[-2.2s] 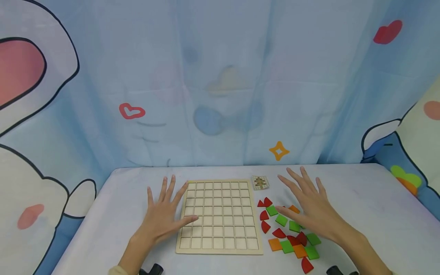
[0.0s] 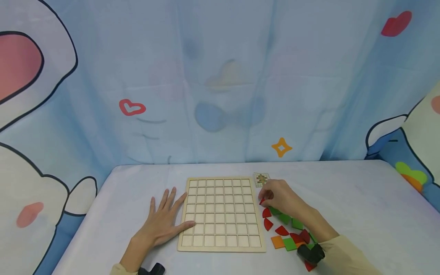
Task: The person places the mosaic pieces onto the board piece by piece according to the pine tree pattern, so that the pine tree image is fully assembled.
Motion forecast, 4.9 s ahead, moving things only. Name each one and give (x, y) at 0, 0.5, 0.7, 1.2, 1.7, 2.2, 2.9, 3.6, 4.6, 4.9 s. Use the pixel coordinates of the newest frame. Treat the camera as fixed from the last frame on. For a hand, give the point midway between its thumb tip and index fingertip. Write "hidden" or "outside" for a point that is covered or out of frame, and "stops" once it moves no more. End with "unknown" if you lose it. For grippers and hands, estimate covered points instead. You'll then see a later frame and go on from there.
small red triangle piece: (262, 201) (259, 200) (251, 196) (224, 184) (220, 183) stops
right hand: (270, 202) (269, 200) (262, 195) (236, 181) (231, 179) (230, 179) (230, 181) (253, 197) (273, 215) (273, 215)

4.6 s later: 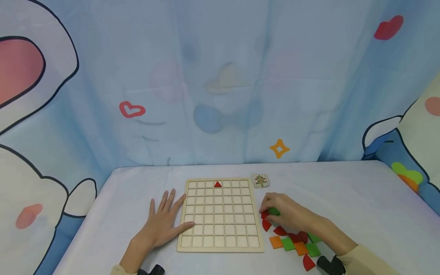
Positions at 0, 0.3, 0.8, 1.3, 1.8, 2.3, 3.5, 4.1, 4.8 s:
red quarter-circle piece: (264, 215) (264, 215) (264, 213) (266, 213) (257, 204) (221, 195) (210, 192) stops
right hand: (272, 215) (272, 215) (272, 213) (272, 214) (266, 204) (234, 192) (221, 188) (221, 190) (254, 215)

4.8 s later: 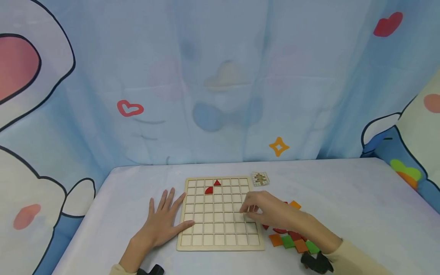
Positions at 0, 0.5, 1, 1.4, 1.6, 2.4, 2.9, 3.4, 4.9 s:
green square piece: (288, 241) (288, 241) (287, 240) (287, 239) (289, 240) (264, 223) (229, 195) (218, 189) (218, 191)
right hand: (254, 213) (286, 243) (291, 239) (293, 237) (294, 239) (272, 221) (239, 192) (228, 185) (228, 186)

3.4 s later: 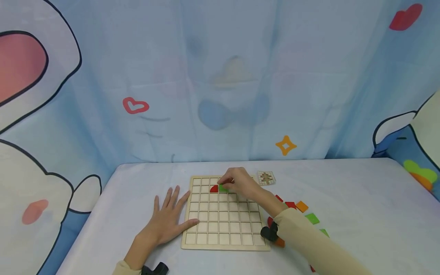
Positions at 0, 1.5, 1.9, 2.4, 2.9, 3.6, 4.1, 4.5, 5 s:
red quarter-circle piece: (270, 222) (270, 222) (270, 222) (270, 222) (270, 222) (273, 222) (277, 223) (271, 218) (251, 196)
right hand: (233, 184) (233, 185) (238, 189) (266, 215) (279, 227) (279, 223) (281, 226) (276, 219) (259, 197)

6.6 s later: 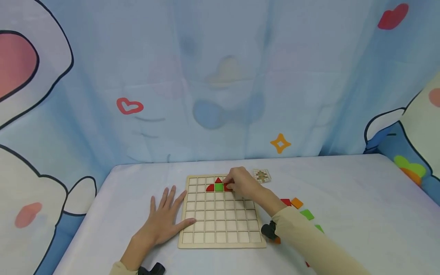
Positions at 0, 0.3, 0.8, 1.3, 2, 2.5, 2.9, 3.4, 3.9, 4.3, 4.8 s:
red quarter-circle piece: (283, 226) (283, 226) (283, 226) (283, 226) (283, 226) (283, 226) (283, 225) (283, 225) (252, 207) (222, 193) (205, 193)
right hand: (237, 183) (237, 183) (239, 185) (263, 209) (289, 230) (290, 226) (289, 225) (288, 225) (258, 210) (230, 196) (217, 190)

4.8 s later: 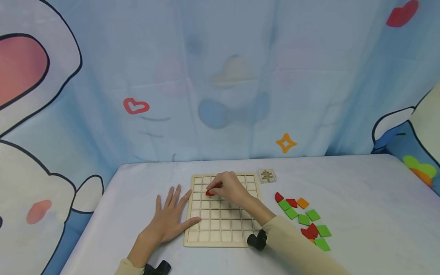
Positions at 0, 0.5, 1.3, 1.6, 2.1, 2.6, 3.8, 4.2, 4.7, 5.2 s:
right hand: (222, 189) (218, 191) (219, 192) (218, 193) (231, 200) (284, 223) (297, 213) stops

